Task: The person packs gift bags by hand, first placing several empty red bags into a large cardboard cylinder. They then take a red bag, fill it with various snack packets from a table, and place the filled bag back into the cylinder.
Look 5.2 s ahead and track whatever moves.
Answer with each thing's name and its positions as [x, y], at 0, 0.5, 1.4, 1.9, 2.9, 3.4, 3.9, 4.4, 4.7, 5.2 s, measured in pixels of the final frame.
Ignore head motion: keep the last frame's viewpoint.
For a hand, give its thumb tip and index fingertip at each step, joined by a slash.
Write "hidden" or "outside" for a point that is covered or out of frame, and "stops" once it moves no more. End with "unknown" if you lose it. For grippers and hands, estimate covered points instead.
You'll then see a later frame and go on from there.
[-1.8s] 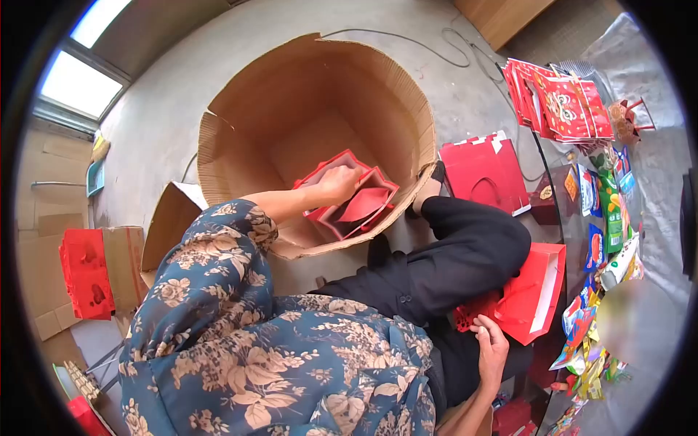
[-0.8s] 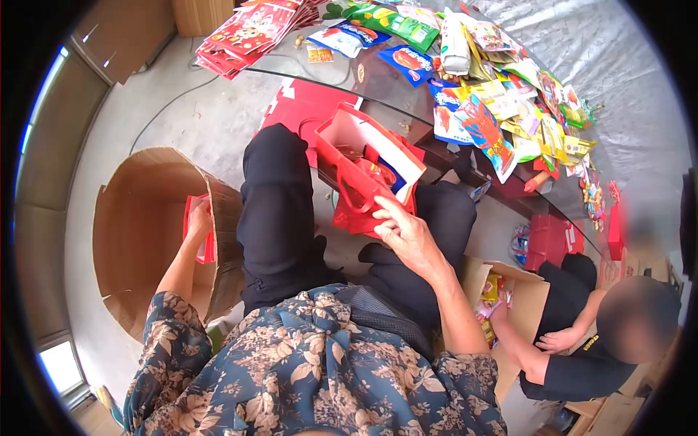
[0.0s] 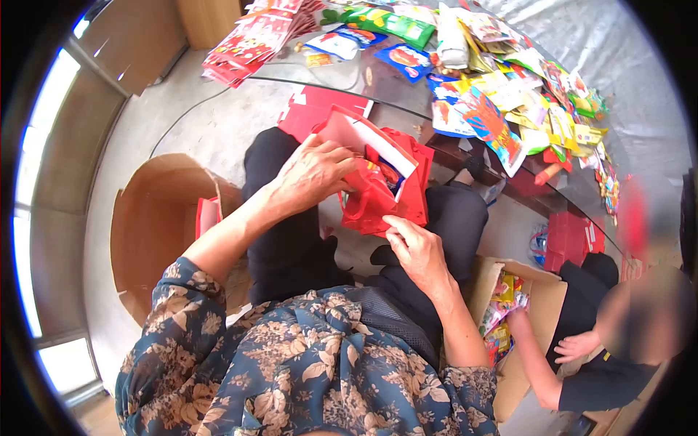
red paper gift bag: [207, 216] [207, 216] [207, 216] [207, 216] [207, 216] [207, 216] [207, 216] [211, 223] [220, 223] [216, 225]
red paper gift bag: [369, 163] [379, 167] [350, 166] [373, 171] [123, 147] [141, 219] [196, 214] [185, 223] [189, 220] [183, 224]
left hand: [342, 186]/[351, 171] [350, 200]/[360, 194] [339, 193]/[346, 187] [332, 181]/[345, 166] [91, 176]/[84, 171] [126, 232]/[126, 232] [201, 232]/[198, 228] [217, 228]/[210, 225] [209, 222]/[209, 217] [204, 217]/[200, 206]
right hand: [390, 235]/[385, 220] [367, 190]/[367, 184] [384, 158]/[379, 149] [397, 183]/[400, 170] [475, 171]/[477, 154] [437, 154]/[434, 141] [431, 175]/[427, 166] [430, 167]/[426, 159] [436, 165]/[433, 159] [432, 169]/[428, 164]

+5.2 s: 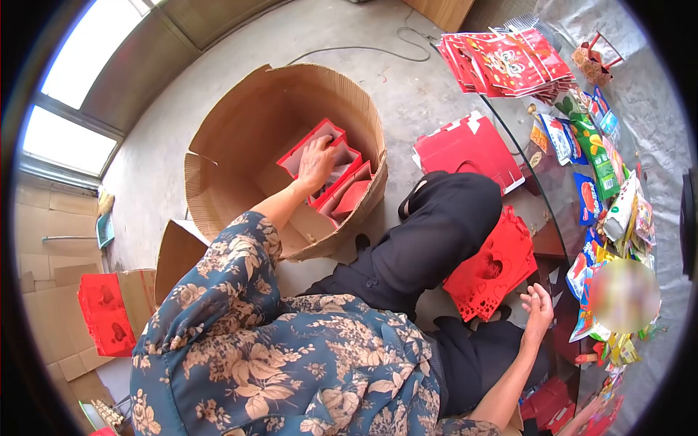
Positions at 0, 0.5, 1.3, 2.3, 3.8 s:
left hand: [332, 157]/[337, 145] [356, 173]/[366, 163] [398, 110]/[411, 98] [515, 333]/[545, 338] [521, 325]/[549, 334]
right hand: [536, 293]/[535, 284] [531, 294]/[530, 285] [519, 290]/[520, 285] unknown

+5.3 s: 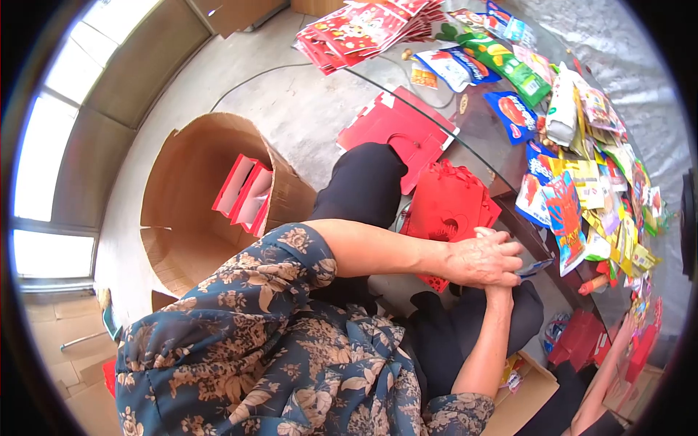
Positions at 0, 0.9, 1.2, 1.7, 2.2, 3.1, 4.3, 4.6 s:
large cardboard cylinder: [221, 199] [221, 199] [221, 199] [221, 199] [221, 199] [239, 180] [242, 169] [261, 172]
left hand: [494, 282]/[509, 281] [475, 280]/[505, 266] [479, 277]/[508, 264] [480, 288]/[511, 273] [379, 193]/[393, 163] [303, 136]/[309, 132] [312, 185]/[322, 159] [312, 201]/[323, 172]
right hand: [482, 244]/[487, 236] [470, 238]/[476, 229] [470, 237]/[475, 227] [466, 249]/[472, 239] [468, 227]/[465, 221] [463, 230]/[460, 225] [464, 240]/[462, 233] [466, 240]/[466, 235]

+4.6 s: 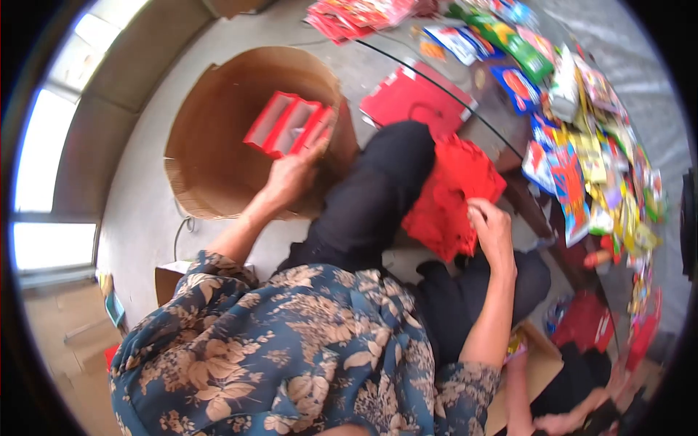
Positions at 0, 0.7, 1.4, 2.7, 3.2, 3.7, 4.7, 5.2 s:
red paper gift bag: [455, 198] [455, 198] [451, 198] [485, 201] [478, 195] [471, 193] [475, 199] [481, 230]
left hand: [311, 170]/[323, 140] [457, 200]/[464, 189] [440, 180]/[421, 168] [467, 172]/[456, 174] [444, 154]/[449, 145] [451, 162]/[462, 150] [476, 242]/[488, 222] [476, 157]/[462, 131]
right hand: [472, 209]/[471, 204] [491, 213]/[492, 212] [469, 227]/[477, 222] [495, 232]/[500, 227] [537, 262]/[548, 249] [483, 229]/[489, 223] [453, 207]/[450, 198] [456, 224]/[452, 210]

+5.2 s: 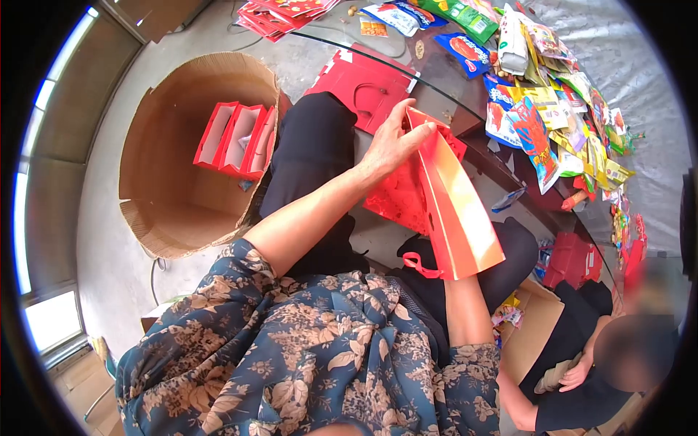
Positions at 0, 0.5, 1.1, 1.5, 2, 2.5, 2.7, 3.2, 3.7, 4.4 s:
red paper gift bag: [453, 198] [467, 212] [461, 214] [468, 207] [459, 193] [455, 187] [459, 186] [450, 185] [437, 185] [437, 180]
orange and blue snack packet: [533, 143] [533, 143] [533, 143] [533, 143] [533, 143] [533, 143] [532, 141] [553, 146] [487, 186] hidden
left hand: [432, 126]/[412, 103] [438, 137]/[436, 135] [451, 235]/[474, 214] [435, 217]/[451, 213] [439, 196]/[452, 185] [452, 199]/[455, 179] [448, 199]/[450, 174] [449, 197]/[444, 173] [444, 196]/[441, 172] [443, 193]/[440, 170]
right hand: [424, 197]/[417, 184] [440, 194]/[433, 177] [433, 176]/[428, 163] [452, 175]/[446, 164] [489, 186]/[472, 173] [543, 191]/[526, 186] [552, 183]/[536, 178] [580, 193]/[582, 179] [506, 209]/[513, 201] outside

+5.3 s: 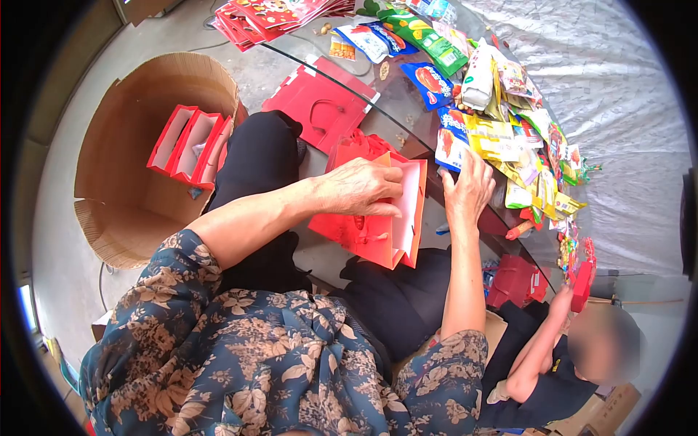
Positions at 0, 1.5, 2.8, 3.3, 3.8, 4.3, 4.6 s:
red paper gift bag: [382, 213] [384, 219] [390, 211] [397, 210] [390, 211] [385, 213] [393, 213]
blue and white snack packet: [452, 145] [414, 218] [389, 223] hidden hidden hidden hidden
yellow and white snack packet: [493, 140] [493, 140] [493, 140] [482, 138] [482, 212] [431, 209] [400, 216]
left hand: [394, 216]/[387, 197] [391, 203]/[386, 199] [387, 205]/[385, 199] [392, 200]/[390, 196] stops
right hand: [446, 174]/[466, 150] [427, 210]/[436, 217] [495, 172]/[493, 170] [495, 155]/[493, 158] [505, 230]/[502, 228] [429, 230]/[437, 230] [421, 219]/[431, 214]

